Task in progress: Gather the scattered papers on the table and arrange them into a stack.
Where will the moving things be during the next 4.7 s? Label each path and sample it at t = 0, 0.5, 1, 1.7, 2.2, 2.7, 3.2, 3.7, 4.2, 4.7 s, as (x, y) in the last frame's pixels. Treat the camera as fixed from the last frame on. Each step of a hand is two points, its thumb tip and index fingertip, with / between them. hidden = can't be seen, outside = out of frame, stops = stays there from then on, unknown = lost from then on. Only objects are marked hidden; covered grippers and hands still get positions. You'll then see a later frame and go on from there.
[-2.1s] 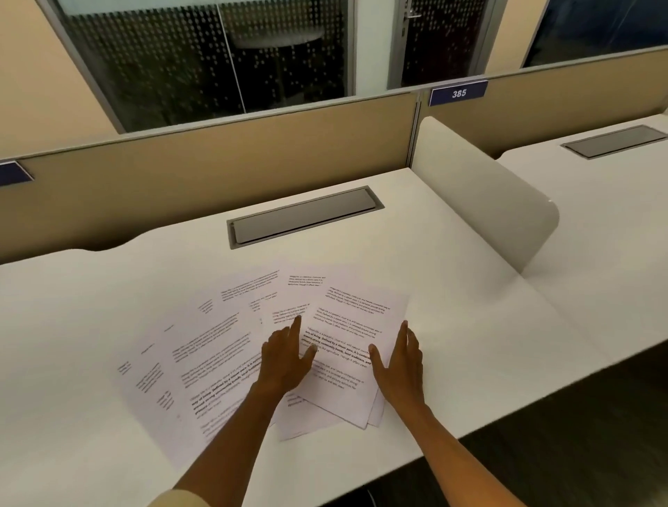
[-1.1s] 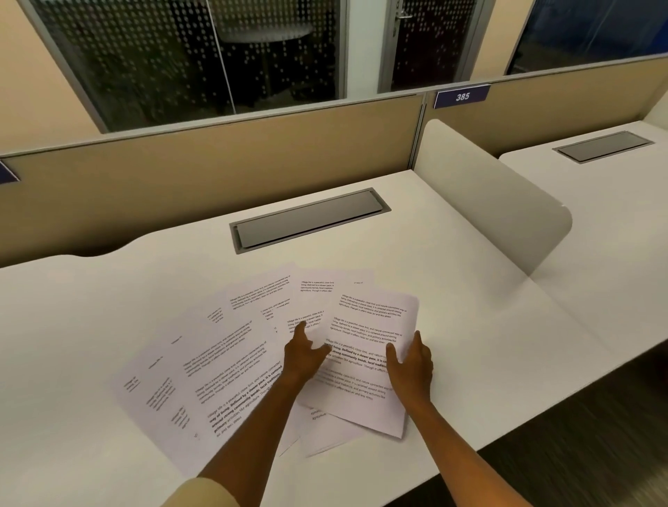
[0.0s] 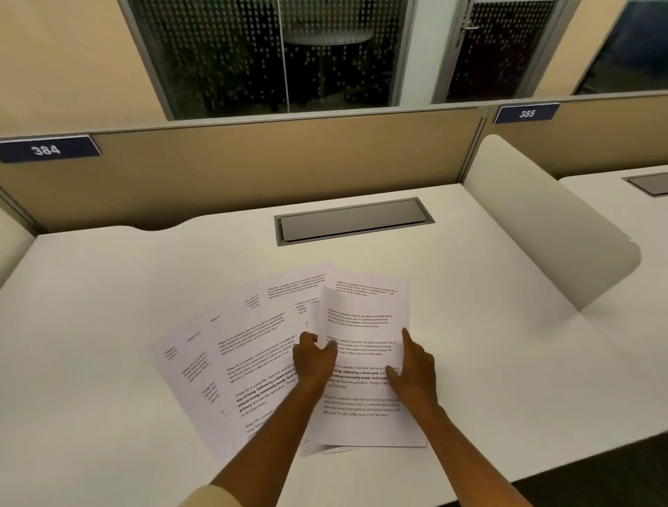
left hand: (335, 340)/(319, 337) (346, 348)/(318, 341) (352, 342)/(321, 329) (361, 338)/(328, 313) (359, 339)/(325, 313) (350, 341)/(315, 311) (290, 340)/(264, 329) (257, 354)/(217, 366) (287, 339)/(244, 337) (269, 339)/(246, 337)
right hand: (387, 367)/(408, 331) (387, 358)/(412, 333) (386, 352)/(408, 329) (385, 319)/(411, 317) (382, 312)/(389, 329) (375, 312)/(391, 314) (391, 322)/(392, 317) (380, 317)/(383, 308) (357, 319)/(366, 308) (359, 327)/(379, 307)

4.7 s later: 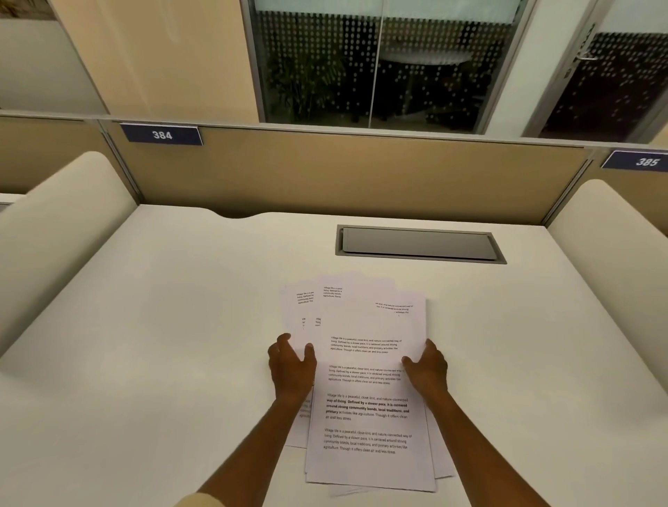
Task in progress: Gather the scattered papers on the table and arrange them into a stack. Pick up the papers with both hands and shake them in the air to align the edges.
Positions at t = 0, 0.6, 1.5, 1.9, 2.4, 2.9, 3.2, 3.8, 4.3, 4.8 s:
stack of printed white papers: (363, 382) (360, 384) (357, 384) (358, 371) (366, 326) (372, 248) (375, 245) (370, 268) (381, 243) (387, 280)
left hand: (311, 346)/(290, 338) (320, 337)/(299, 333) (321, 367)/(307, 344) (320, 359)/(320, 338) (330, 308)/(324, 287) (329, 246)/(324, 234) (328, 254)/(329, 245) (329, 262)/(325, 251) (340, 253)/(342, 227) (332, 249)/(319, 259)
right hand: (403, 358)/(428, 342) (392, 352)/(418, 343) (384, 357)/(396, 345) (385, 357)/(401, 339) (399, 313)/(411, 302) (408, 263)/(422, 245) (410, 272)/(425, 254) (404, 281)/(421, 261) (426, 265)/(437, 237) (442, 257)/(445, 254)

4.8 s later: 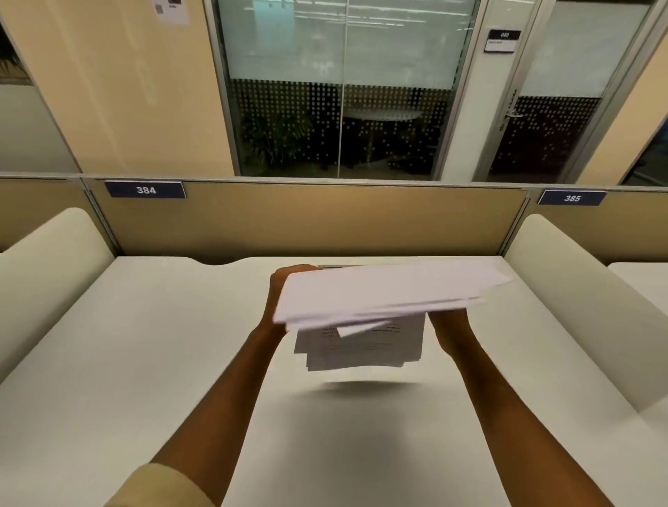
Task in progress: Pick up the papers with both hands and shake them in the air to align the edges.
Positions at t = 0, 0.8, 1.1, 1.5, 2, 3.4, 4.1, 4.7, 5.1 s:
stack of printed white papers: (371, 312) (359, 281) (356, 290) (354, 334) (355, 330) (357, 336) (357, 332) (358, 329) (353, 335)
left hand: (318, 286)/(307, 296) (321, 280)/(320, 281) (320, 290)/(319, 286) (323, 300)/(313, 294) (324, 302)/(315, 297) (305, 278)/(318, 292) (328, 290)/(328, 297) (328, 320)/(322, 304) (323, 336)/(319, 321)
right hand: (416, 287)/(418, 284) (392, 300)/(400, 289) (389, 308)/(396, 297) (385, 312)/(398, 300) (387, 310)/(396, 297) (414, 284)/(406, 298) (404, 282)/(394, 299) (385, 330)/(395, 313) (377, 338)/(388, 321)

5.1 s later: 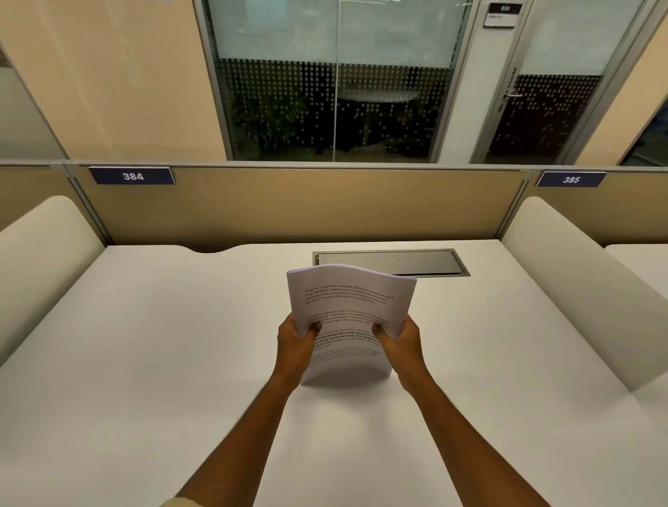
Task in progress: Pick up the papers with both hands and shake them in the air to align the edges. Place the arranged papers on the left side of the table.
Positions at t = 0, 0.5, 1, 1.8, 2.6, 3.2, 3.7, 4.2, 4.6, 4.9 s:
stack of printed white papers: (349, 322) (346, 324) (348, 326) (342, 298) (362, 310) (349, 324) (346, 339) (344, 337) (343, 336) (343, 321)
left hand: (318, 323)/(314, 308) (315, 324)/(311, 310) (316, 333)/(312, 319) (309, 280)/(321, 270) (297, 285)/(277, 271) (294, 327)/(295, 319) (291, 346)/(289, 332) (289, 345)/(287, 330) (286, 346)/(286, 330) (284, 313)/(285, 303)
right hand: (373, 325)/(384, 307) (372, 329)/(382, 312) (372, 333)/(382, 315) (392, 294)/(395, 276) (418, 292)/(414, 284) (403, 322)/(403, 313) (398, 345)/(401, 331) (396, 344)/(400, 329) (395, 344)/(399, 330) (397, 327)/(402, 316)

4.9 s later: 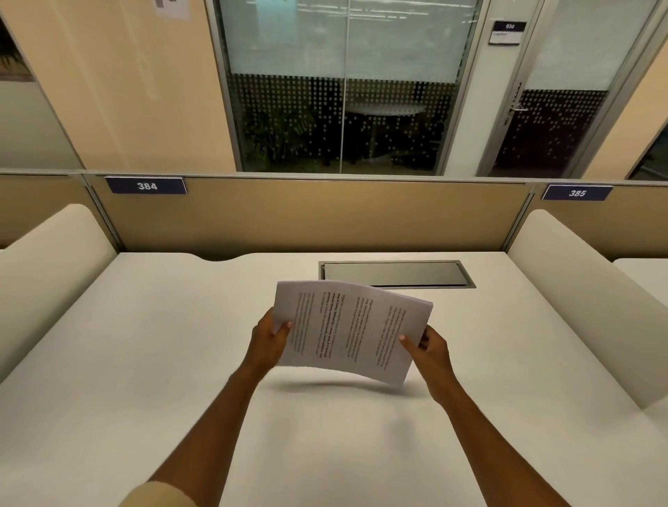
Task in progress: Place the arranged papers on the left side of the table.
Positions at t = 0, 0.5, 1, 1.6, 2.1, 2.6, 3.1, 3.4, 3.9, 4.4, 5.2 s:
stack of printed white papers: (349, 329) (345, 291) (363, 298) (353, 320) (349, 332) (347, 332) (351, 326) (343, 306) (346, 320) (363, 339) (351, 344)
left hand: (290, 321)/(291, 311) (306, 261)/(305, 263) (308, 280)/(292, 282) (311, 317)/(315, 310) (312, 339)/(312, 324) (311, 343)/(310, 326) (307, 327)/(311, 319) (305, 290)/(305, 294) (328, 293)/(329, 295) (300, 320)/(292, 317) (296, 341)/(295, 328)
right hand: (402, 336)/(407, 326) (385, 289)/(396, 263) (399, 287)/(399, 283) (385, 319)/(387, 309) (381, 334)/(385, 321) (380, 335)/(383, 321) (385, 324)/(393, 312) (401, 306)/(414, 290) (392, 296)/(389, 299) (416, 316)/(414, 313) (403, 340)/(403, 332)

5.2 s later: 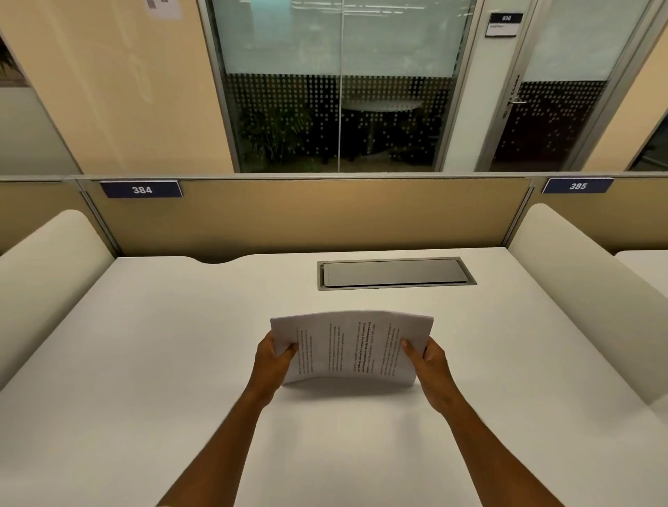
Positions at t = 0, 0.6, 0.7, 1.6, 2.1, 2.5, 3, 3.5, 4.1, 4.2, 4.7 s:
stack of printed white papers: (351, 346) (348, 348) (349, 345) (337, 299) (343, 291) (353, 306) (370, 304) (353, 328) (278, 348) (260, 343) (174, 329)
left hand: (295, 344)/(294, 331) (292, 350)/(292, 334) (292, 348)/(292, 333) (292, 273)/(286, 274) (319, 244)/(319, 245) (320, 252)/(308, 244) (331, 323)/(330, 320) (313, 353)/(314, 351) (237, 372)/(240, 371) (218, 368)/(221, 368) (135, 344)/(125, 351)
right hand: (403, 341)/(403, 333) (401, 343)/(401, 332) (402, 341)/(401, 329) (403, 314)/(410, 307) (393, 298)/(388, 296) (405, 307)/(401, 308) (411, 318)/(406, 320) (394, 337)/(388, 338) (323, 355)/(317, 354) (304, 352)/(301, 349) (216, 340)/(216, 334)

